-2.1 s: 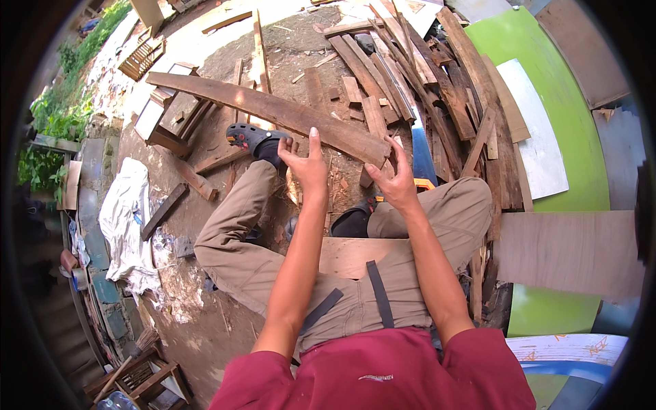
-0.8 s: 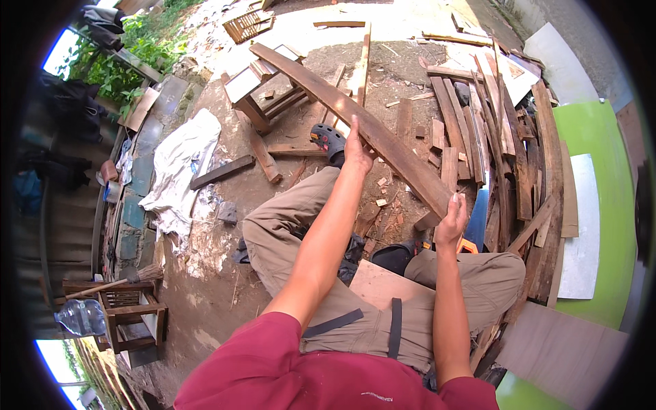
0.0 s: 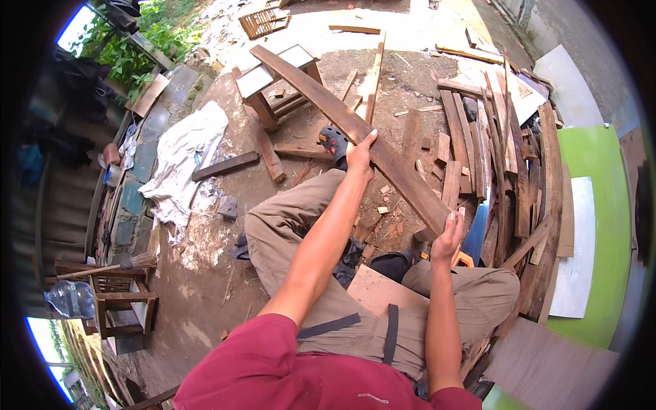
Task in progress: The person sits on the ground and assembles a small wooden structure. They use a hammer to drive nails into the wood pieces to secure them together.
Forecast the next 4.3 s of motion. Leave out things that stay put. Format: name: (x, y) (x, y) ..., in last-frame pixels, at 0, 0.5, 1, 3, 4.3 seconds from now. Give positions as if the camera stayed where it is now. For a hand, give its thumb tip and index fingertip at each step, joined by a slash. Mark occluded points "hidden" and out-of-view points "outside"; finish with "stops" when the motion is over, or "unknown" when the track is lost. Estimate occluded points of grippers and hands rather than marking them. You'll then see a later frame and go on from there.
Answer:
long wooden plank: (351, 123) (372, 132) (379, 130) (377, 140) (376, 129)
left hand: (375, 132)/(365, 131) (426, 187)/(422, 145) (441, 220)/(463, 190) (434, 228)/(457, 200) (420, 191)/(451, 176)
right hand: (452, 215)/(445, 212) (461, 206)/(453, 198) (433, 221)/(457, 204) (430, 228)/(452, 212) (434, 217)/(458, 203)

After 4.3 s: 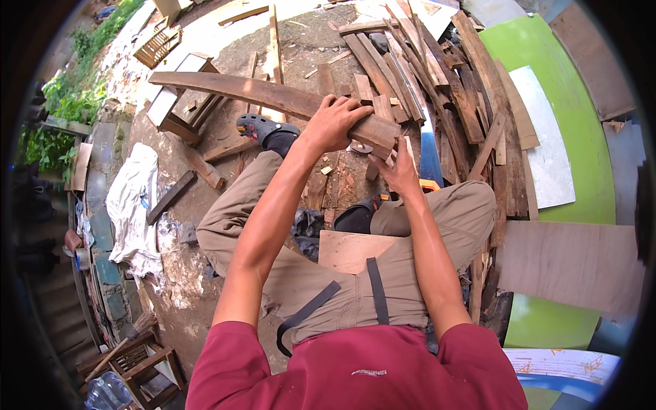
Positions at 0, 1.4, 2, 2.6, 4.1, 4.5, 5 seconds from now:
short wooden post: (373, 169) (374, 171) (391, 152) (383, 171) (376, 174) stops
left hand: (346, 137)/(371, 110) (380, 164)/(392, 123) (380, 160)/(389, 114) (379, 168)/(384, 126) (378, 170)/(391, 122) (358, 146)/(375, 114) (355, 140)/(374, 117)

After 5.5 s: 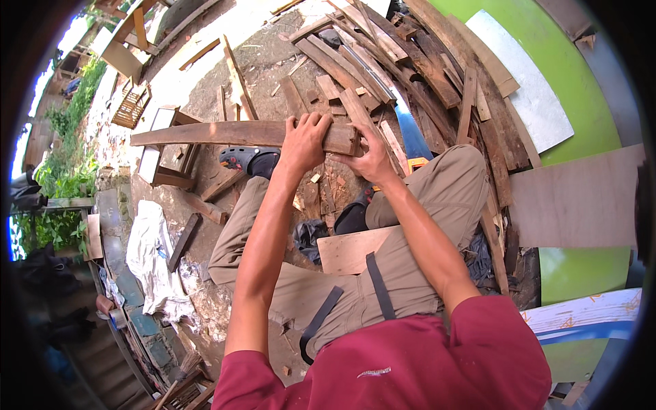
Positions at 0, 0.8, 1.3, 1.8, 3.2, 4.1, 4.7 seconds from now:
short wooden post: (360, 169) (358, 152) (358, 161) (357, 166) (361, 180) (361, 181) (357, 177)
left hand: (321, 145)/(329, 120) (320, 145)/(328, 121) (329, 155)/(338, 118) (342, 157)/(347, 121) (348, 171)/(347, 131) (349, 170)/(351, 131) (340, 169)/(346, 125)
right hand: (333, 158)/(348, 124) (334, 158)/(348, 121) (342, 165)/(351, 123) (346, 165)/(353, 135) (348, 171)/(355, 144) (351, 172)/(358, 141) (357, 180)/(361, 132)

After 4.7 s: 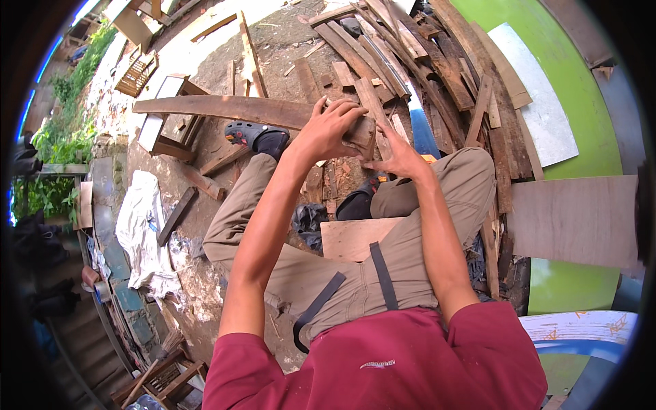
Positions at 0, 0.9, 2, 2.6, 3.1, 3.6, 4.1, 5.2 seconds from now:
long wooden plank: (256, 110) (279, 109) stops
short wooden post: (368, 164) (367, 150) stops
small metal nail: hidden (509, 205) (448, 195) (345, 189) (353, 193) (353, 205) (349, 193) (360, 197)
left hand: (354, 153)/(366, 110) (493, 205)/(490, 200) (426, 193)/(423, 190) (317, 220)/(312, 217) (323, 224)/(319, 222) (327, 224)/(324, 223) (309, 214)/(307, 215) (314, 223)/(309, 226)
right hand: (369, 167)/(378, 120) (507, 206)/(499, 212) (470, 185)/(463, 188) (345, 192)/(350, 190) (351, 195)/(357, 193) (351, 205)/(357, 203) (346, 195)/(352, 196) (358, 198)/(365, 197)

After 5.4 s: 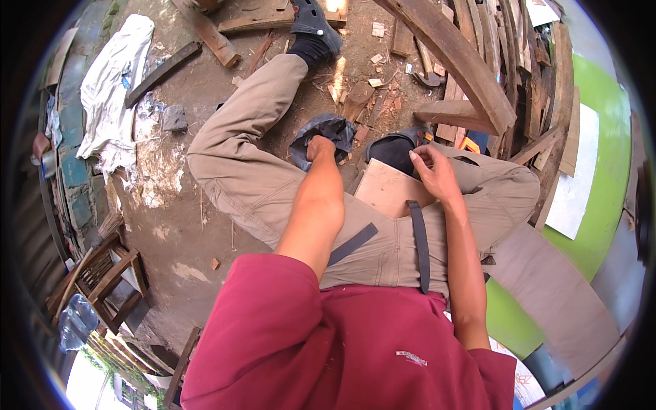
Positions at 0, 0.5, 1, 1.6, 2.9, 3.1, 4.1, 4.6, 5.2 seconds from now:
long wooden plank: (451, 49) (451, 49) (451, 49) (451, 49) (430, 25) (432, 23) (423, 7) (434, 12) (452, 23)
small metal nail: (412, 153) (408, 151) (407, 149) (405, 144) (491, 119) (497, 123) (499, 111) (494, 106) (486, 112)
left hand: (326, 146)/(320, 145) (324, 148)/(320, 149) (326, 139)/(325, 144) (348, 113)/(346, 103) (475, 129)/(492, 108) (474, 127)/(491, 106) (481, 127)/(493, 107) (485, 116)/(489, 111) (480, 115)/(485, 109)
right hand: (413, 155)/(415, 155) (408, 153)/(410, 153) (405, 151)/(406, 151) (406, 147)/(405, 147) (490, 128)/(495, 120) (498, 127)/(505, 121) (501, 118)/(506, 113) (500, 118)/(505, 113) (509, 97)/(506, 93)

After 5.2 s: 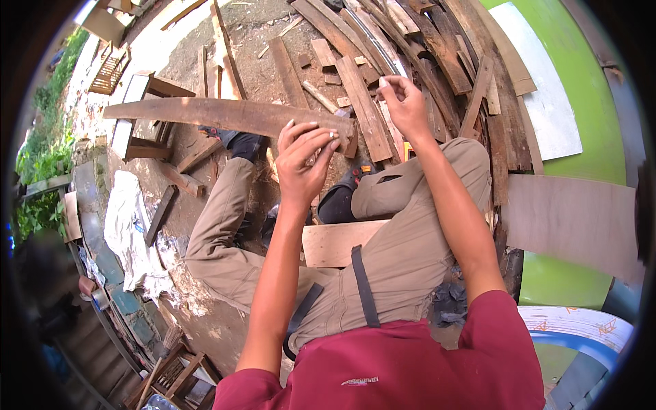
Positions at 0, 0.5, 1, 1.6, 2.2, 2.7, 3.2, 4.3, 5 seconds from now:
long wooden plank: (236, 115) (245, 143) (246, 142) (231, 111) (227, 106) (226, 102) stops
claw hammer with wooden handle: (323, 100) (323, 100) (324, 107) (385, 118) (405, 167) (399, 179) (381, 171) (399, 165) (384, 151)
small metal nail: (337, 136) (337, 173) (348, 170) (342, 137) (344, 127) (342, 120) (339, 120) (338, 117) (342, 115)
left hand: (335, 143)/(333, 135) (334, 180)/(335, 169) (340, 178)/(343, 170) (340, 144)/(336, 136) (343, 134)/(338, 127) (341, 127)/(336, 119) stops
right hand: (378, 87)/(380, 83) (331, 111)/(325, 108) (327, 110)/(321, 108) (380, 128)/(387, 133) (397, 181)/(397, 178) (395, 162)/(388, 167) (377, 163)/(375, 170) (382, 172)/(388, 168) (376, 171)/(381, 153)

